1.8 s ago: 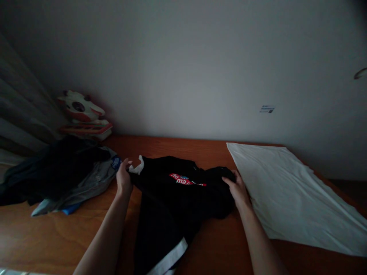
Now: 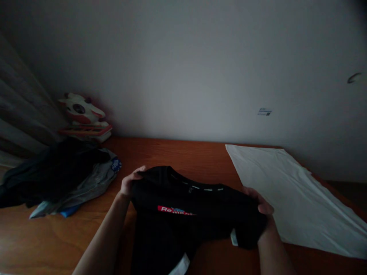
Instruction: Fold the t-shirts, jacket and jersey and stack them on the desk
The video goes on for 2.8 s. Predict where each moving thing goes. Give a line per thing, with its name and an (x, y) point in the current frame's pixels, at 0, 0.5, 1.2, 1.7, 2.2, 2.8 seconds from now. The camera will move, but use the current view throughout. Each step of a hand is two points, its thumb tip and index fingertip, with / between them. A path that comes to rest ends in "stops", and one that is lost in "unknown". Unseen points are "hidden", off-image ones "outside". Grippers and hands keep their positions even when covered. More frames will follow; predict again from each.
black t-shirt with red logo and white trim: (181, 222) (180, 201) (182, 200) (183, 199) (180, 197) (181, 194)
left hand: (142, 174)/(140, 175) (156, 168)/(154, 164) (162, 178)/(159, 171) (162, 170)/(161, 163) (155, 165)/(148, 162) (164, 166)/(156, 156)
right hand: (254, 198)/(242, 197) (227, 174)/(230, 171) (243, 166)/(241, 159) (213, 184)/(219, 176) (208, 183)/(214, 175) (211, 166)/(214, 160)

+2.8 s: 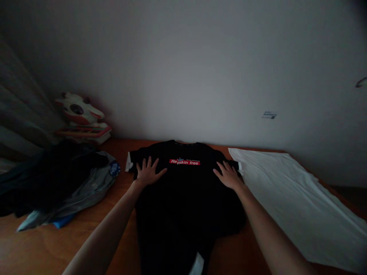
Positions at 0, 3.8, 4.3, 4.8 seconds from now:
black t-shirt with red logo and white trim: (183, 200) (186, 208) stops
left hand: (165, 170)/(157, 159) (99, 223)/(107, 212) (113, 236)/(118, 219) (123, 211)/(123, 199)
right hand: (214, 170)/(217, 164) (277, 242)/(270, 237) (257, 245)/(260, 241) (254, 238)/(260, 221)

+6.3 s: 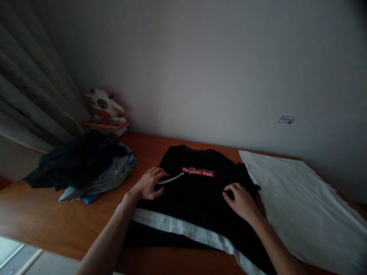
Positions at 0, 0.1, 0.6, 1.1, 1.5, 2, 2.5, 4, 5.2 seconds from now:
left hand: (162, 189)/(168, 177) (156, 190)/(167, 176) (156, 177)/(161, 173) (150, 185)/(160, 180) (157, 186)/(164, 180) (179, 156)/(179, 153) (180, 166)/(180, 161) (185, 171)/(184, 164) (201, 169)/(197, 168)
right hand: (224, 191)/(224, 191) (216, 186)/(216, 186) (180, 170)/(182, 173) (188, 171)/(186, 171) (189, 171)/(185, 170) (186, 172)/(184, 170) (191, 171)/(189, 169) unknown

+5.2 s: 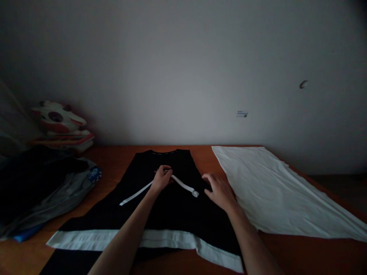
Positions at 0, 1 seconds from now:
left hand: (174, 169)/(171, 169) (191, 152)/(189, 155)

